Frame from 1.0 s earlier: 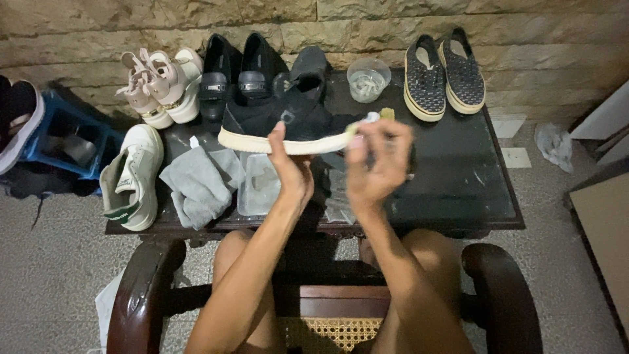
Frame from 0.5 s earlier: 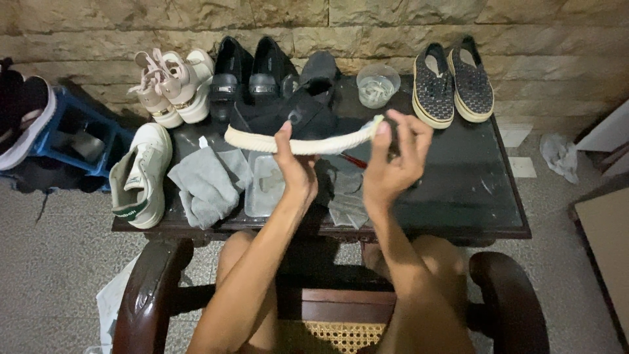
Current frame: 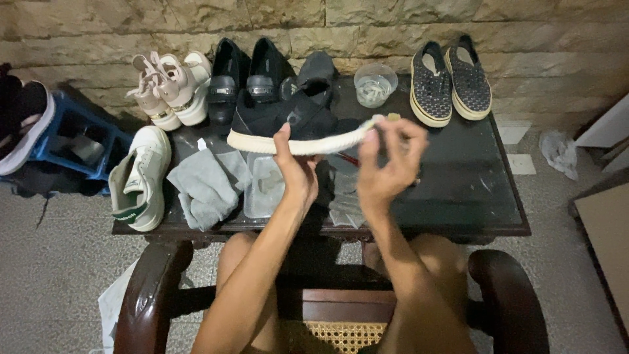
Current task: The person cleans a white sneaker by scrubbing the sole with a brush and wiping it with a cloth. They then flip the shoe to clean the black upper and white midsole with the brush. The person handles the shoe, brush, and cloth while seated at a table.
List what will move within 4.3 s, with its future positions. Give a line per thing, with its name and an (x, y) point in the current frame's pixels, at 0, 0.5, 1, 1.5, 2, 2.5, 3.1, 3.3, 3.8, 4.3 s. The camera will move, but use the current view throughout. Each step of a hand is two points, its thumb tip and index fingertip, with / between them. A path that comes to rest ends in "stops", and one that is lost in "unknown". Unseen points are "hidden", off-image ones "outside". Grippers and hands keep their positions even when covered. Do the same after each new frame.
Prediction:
black sneaker with white sole: (295, 122) (293, 124) (291, 124) (290, 122) (297, 122) (295, 128) (282, 122) (286, 123) (285, 124) (279, 128)
small yellow and black scrubbing sponge: (371, 127) (342, 143) (343, 144) (382, 122) (352, 138) (384, 122) (339, 143) (351, 140) (332, 141) (372, 122)
left hand: (289, 129)/(293, 131) (291, 127)/(288, 124) (289, 125)/(288, 119) (277, 119)/(285, 117) (282, 120)/(293, 124) (275, 123)/(284, 126) (270, 123)/(281, 120) (282, 124)/(288, 119) (288, 130)/(276, 121) (269, 126)/(273, 116)
right hand: (366, 134)/(371, 122) (346, 140)/(348, 129) (340, 143)/(343, 133) (375, 127)/(376, 116) (347, 141)/(352, 130) (381, 123)/(389, 106) (330, 145)/(337, 136) (342, 138)/(350, 128) (330, 141)/(332, 130) (367, 122)/(367, 112)

